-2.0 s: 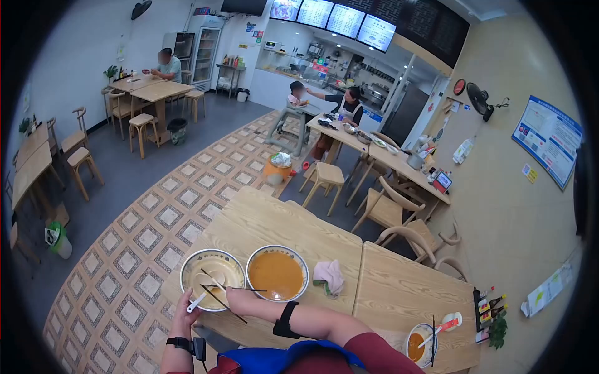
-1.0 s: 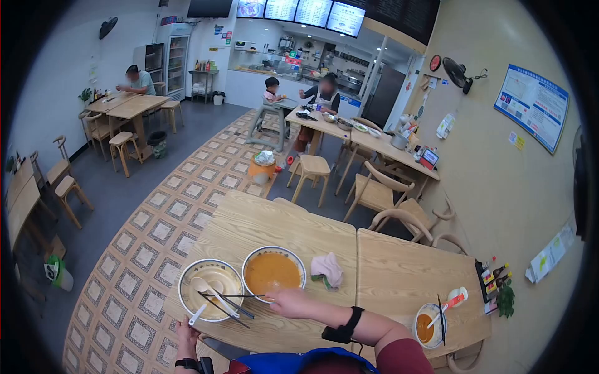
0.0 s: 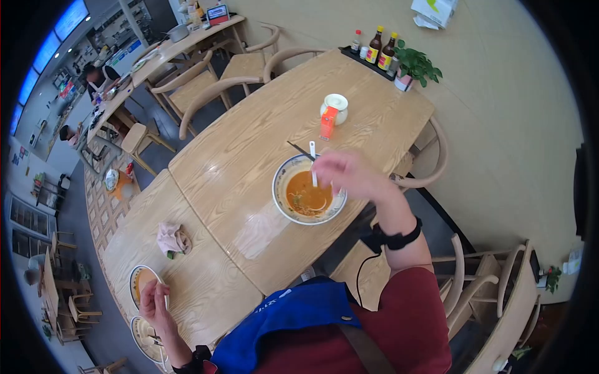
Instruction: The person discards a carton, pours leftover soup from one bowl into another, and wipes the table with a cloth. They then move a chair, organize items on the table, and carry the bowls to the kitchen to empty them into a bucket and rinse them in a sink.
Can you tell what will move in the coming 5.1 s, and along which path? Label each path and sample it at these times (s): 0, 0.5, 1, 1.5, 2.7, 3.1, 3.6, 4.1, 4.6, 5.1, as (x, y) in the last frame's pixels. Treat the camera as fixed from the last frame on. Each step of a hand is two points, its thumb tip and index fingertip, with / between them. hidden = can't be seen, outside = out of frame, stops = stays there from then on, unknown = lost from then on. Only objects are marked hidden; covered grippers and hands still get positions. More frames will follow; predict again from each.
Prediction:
orange drink carton: (328, 122) (330, 119) (337, 94) (264, 180) (211, 298) outside outside outside (174, 324) (167, 301)
left hand: (155, 289)/(152, 280) (196, 271)/(194, 263) (246, 225)/(246, 217) (252, 172)/(270, 168) (206, 321)/(198, 301) outside outside outside (170, 333)/(171, 330) (180, 323)/(181, 321)
right hand: (319, 171)/(315, 174) (339, 117)/(337, 102) (344, 102)/(347, 93) (295, 181)/(298, 174) (215, 290)/(219, 295) outside unknown

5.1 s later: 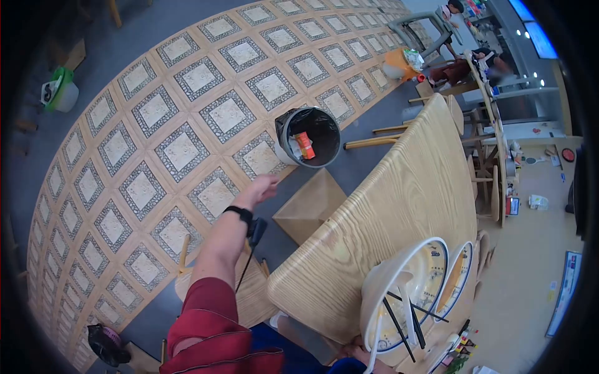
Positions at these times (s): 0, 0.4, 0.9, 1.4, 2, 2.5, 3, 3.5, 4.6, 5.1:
white patterned bowl: (437, 356) (437, 356) (437, 356) (427, 351) (441, 352) (466, 332) (468, 306) (473, 269) (500, 285) (497, 282)
black chopsticks: (443, 357) (443, 357) (443, 357) (442, 352) (459, 344) (512, 293) (544, 247) (496, 303) (466, 304) (474, 310)
white soup spoon: (443, 351) (443, 351) (443, 351) (440, 351) (455, 350) (484, 317) (492, 300) (485, 308) (465, 305) (476, 314)
left hand: (276, 178)/(278, 178) (226, 256)/(230, 258) outside (444, 361)/(439, 352) (448, 356)/(446, 352) (471, 359)/(472, 341) (475, 357)/(477, 322) (493, 323)/(494, 280) (505, 327)/(529, 285) (512, 328)/(527, 284)
right hand: (338, 347)/(342, 345) (341, 352)/(346, 349) outside (437, 362)/(436, 361) (451, 356)/(453, 351) (503, 321)/(507, 304) (524, 292)/(524, 282) (492, 318)/(491, 313) (461, 321)/(458, 322) (469, 329)/(466, 332)

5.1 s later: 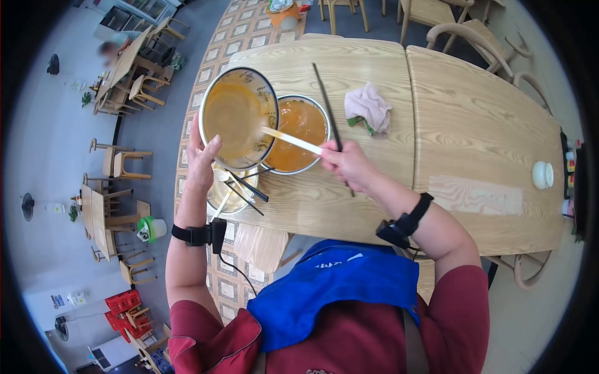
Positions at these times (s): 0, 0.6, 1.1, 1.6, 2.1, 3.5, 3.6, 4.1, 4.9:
white patterned bowl: (239, 118) (252, 111) (255, 108) (246, 112) (230, 112) (166, 221) (169, 224) (174, 222) (179, 223)
black chopsticks: (332, 127) (318, 134) (353, 135) (353, 136) (340, 151) (247, 174) (248, 176) (243, 169) (249, 171)
white soup spoon: (290, 139) (281, 142) (313, 141) (310, 144) (298, 152) (226, 194) stops
left hand: (222, 138)/(205, 111) (237, 130)/(215, 104) (259, 128)/(220, 98) (254, 134)/(217, 104) (230, 131)/(205, 105) (154, 251)/(163, 231) (158, 252)/(166, 233) (164, 248)/(174, 229) (173, 248)/(180, 232)
right hand: (321, 153)/(316, 159) (313, 159)/(308, 163) (344, 157)/(342, 163) (346, 162)/(344, 166) (327, 170)/(322, 173) (256, 176)/(256, 173) (257, 178)/(258, 173) (241, 179)/(241, 173) (247, 219)/(251, 214)

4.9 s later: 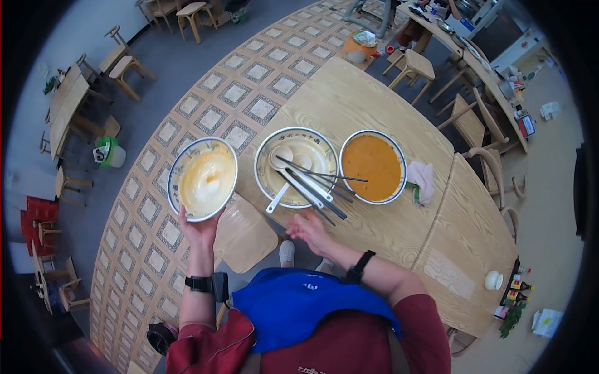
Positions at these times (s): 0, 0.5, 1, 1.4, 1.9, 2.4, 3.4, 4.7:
white patterned bowl: (296, 167) (297, 161) (286, 145) (292, 172) (293, 173) (293, 173) hidden hidden
white patterned bowl: (203, 179) (206, 187) (259, 193) (265, 182) hidden hidden hidden hidden
black chopsticks: (321, 174) (317, 165) (321, 142) (315, 166) (319, 173) (319, 173) hidden hidden
white soup spoon: (303, 180) (307, 172) (319, 157) (317, 175) (318, 182) (318, 182) hidden hidden
black chopsticks: (318, 194) (322, 183) (328, 154) (325, 175) (327, 183) (327, 183) hidden hidden
left hand: (180, 206)/(193, 189) (185, 212)/(194, 195) (235, 194)/(253, 180) (243, 187)/(266, 180) (258, 196)/(269, 193) (367, 286)/(370, 284) outside outside
right hand: (294, 219)/(291, 214) (304, 194)/(297, 193) (314, 174)/(310, 180) (319, 192)/(324, 174) (368, 233)/(364, 229) unknown

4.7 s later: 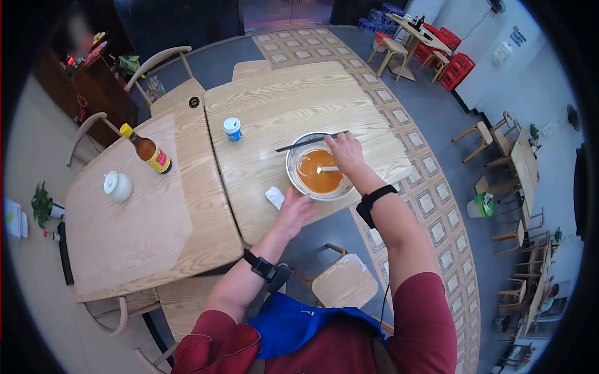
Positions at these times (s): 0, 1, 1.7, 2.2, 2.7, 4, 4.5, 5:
white patterned bowl: (320, 167) (280, 153) (225, 154) (240, 149) (260, 152) outside outside (472, 373)
black chopsticks: (312, 141) (308, 156) (251, 154) (266, 156) (274, 158) outside outside outside
white soup spoon: (328, 169) (309, 146) (248, 143) (266, 142) (282, 147) outside outside outside
white tissue: (275, 196) (275, 196) (288, 171) (354, 170) (377, 218) outside hidden outside
left hand: (308, 197)/(299, 182) (264, 184)/(265, 169) (209, 192)/(207, 175) (219, 184)/(219, 170) (232, 183)/(235, 166) outside outside outside/(471, 372)
right hand: (335, 147)/(332, 146) (368, 184)/(368, 178) (297, 179)/(291, 165) (358, 182)/(358, 181) (376, 223)/(374, 223) outside unknown

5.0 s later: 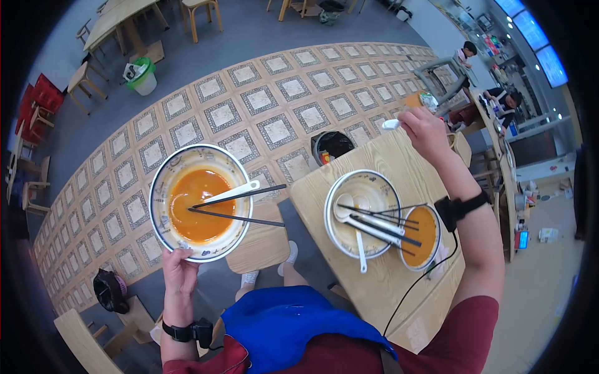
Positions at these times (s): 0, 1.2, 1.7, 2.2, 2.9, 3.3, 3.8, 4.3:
white patterned soup bowl: (420, 237) (420, 237) (420, 237) (420, 237) (420, 237) (373, 196) (383, 239) (400, 234)
white patterned bowl: (201, 203) (330, 238) (330, 267) (346, 257) (338, 249) (336, 246) (334, 246) (364, 260)
black chopsticks: (238, 208) (359, 273) (340, 313) (356, 298) (356, 289) (350, 286) (337, 280) (363, 284)
white soup spoon: (231, 194) (367, 257) (351, 301) (366, 285) (365, 275) (359, 272) (349, 269) (371, 277)
left hand: (188, 253)/(180, 224) (269, 273)/(281, 230) (257, 260)/(292, 237) (284, 258)/(312, 249) (276, 264)/(301, 242) (279, 259)/(301, 237) (282, 257)/(304, 230) (319, 269)/(333, 252)
right hand: (406, 124)/(404, 119) (345, 318)/(359, 271) (391, 301)/(370, 277) (409, 281)/(388, 262) (373, 222)/(367, 214) (373, 241)/(377, 230) (388, 278)/(389, 267) (368, 334)/(392, 298)

